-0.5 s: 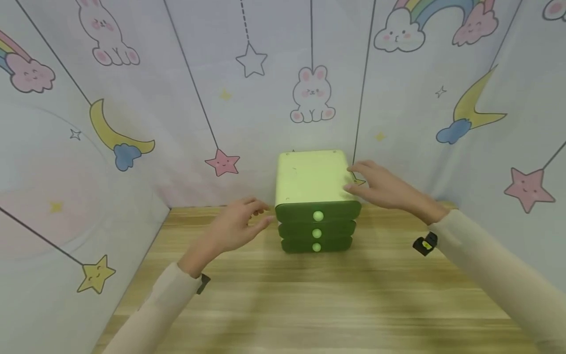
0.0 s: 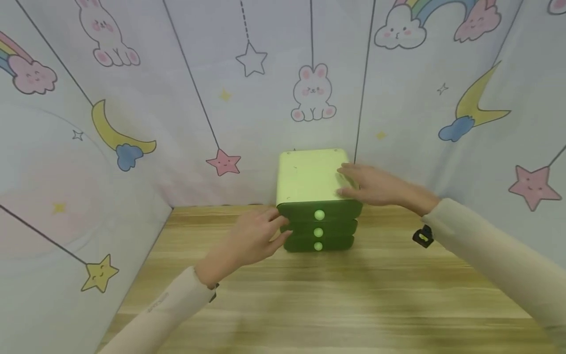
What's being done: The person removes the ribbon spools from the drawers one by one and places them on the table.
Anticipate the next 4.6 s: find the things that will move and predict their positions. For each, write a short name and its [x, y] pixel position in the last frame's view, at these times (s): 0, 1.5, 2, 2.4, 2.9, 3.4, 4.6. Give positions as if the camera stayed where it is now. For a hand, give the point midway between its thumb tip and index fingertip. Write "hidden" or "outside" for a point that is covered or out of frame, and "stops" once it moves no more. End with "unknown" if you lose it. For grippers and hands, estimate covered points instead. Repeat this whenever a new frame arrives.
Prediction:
green plastic drawer with round knob: [319, 210] [320, 210] [319, 210] [319, 212] [320, 220] [322, 230] [321, 240]
dark green ribbon spool: hidden hidden hidden hidden [318, 207] [319, 214] [318, 231]
left hand: [284, 229] [316, 214] [316, 211] [315, 213] [317, 227] [318, 240] [319, 268]
right hand: [332, 180] [320, 181] unknown

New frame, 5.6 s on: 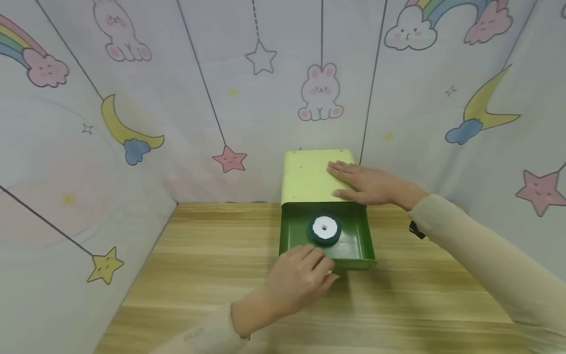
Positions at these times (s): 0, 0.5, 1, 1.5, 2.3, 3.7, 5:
dark green ribbon spool: [325, 229] [325, 229] [325, 229] [326, 230] [329, 231] [332, 234] [280, 188]
left hand: [327, 267] [311, 235] [321, 227] [326, 234] [330, 234] [335, 236] [284, 190]

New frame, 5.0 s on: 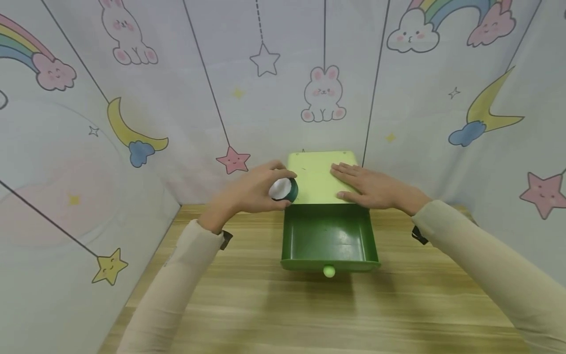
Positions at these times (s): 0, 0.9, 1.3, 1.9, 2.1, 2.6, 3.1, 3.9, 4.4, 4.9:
dark green ribbon spool: [283, 190] [260, 193] [258, 203] [259, 208] [258, 212] [261, 217] [261, 219] stops
left hand: [287, 192] [262, 194] [260, 204] [260, 207] [259, 212] [262, 216] [262, 218] [262, 207] [265, 208] [271, 210]

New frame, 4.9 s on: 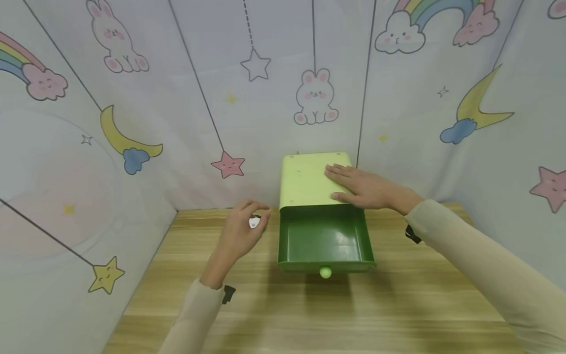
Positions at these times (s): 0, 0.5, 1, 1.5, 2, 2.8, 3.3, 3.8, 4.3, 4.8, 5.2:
green plastic drawer with round knob: [325, 240] [325, 240] [325, 240] [325, 240] [326, 241] [325, 241] [326, 240] [326, 240] [327, 238] [327, 234] [327, 229]
left hand: [266, 212] [286, 236] [314, 270] [324, 277] [323, 276] [325, 274] [325, 274] [325, 272] [326, 265] [325, 254] [326, 244]

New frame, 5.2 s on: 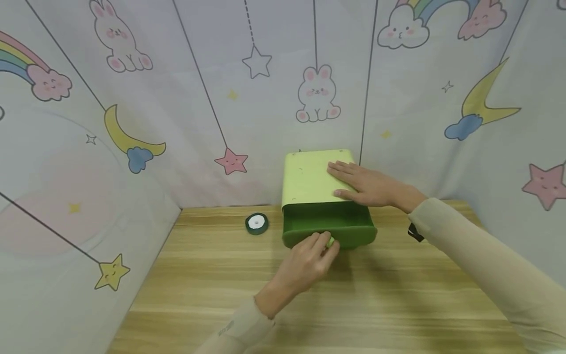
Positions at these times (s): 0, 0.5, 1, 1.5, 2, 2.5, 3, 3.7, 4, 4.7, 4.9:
green plastic drawer with round knob: [329, 227] [327, 221] [325, 214] stops
left hand: [327, 243] [325, 232] [321, 223] [322, 219] [321, 216] [321, 216] [319, 225] [319, 234] stops

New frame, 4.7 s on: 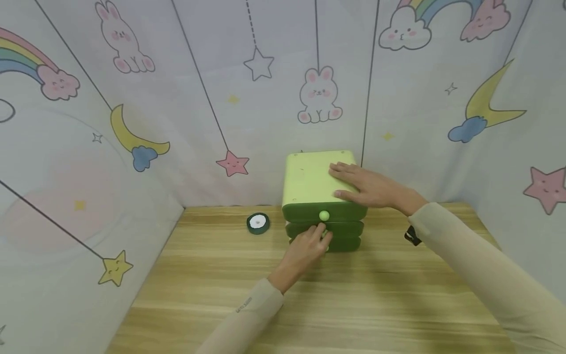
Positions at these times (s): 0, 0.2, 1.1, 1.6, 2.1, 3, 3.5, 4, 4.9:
green plastic drawer with round knob: [325, 230] [324, 231] [324, 237] [326, 242] [325, 245] [325, 252] stops
left hand: [320, 234] [320, 234] [322, 243] [324, 251] [326, 259] [328, 273] [330, 281] [330, 287] [327, 289]

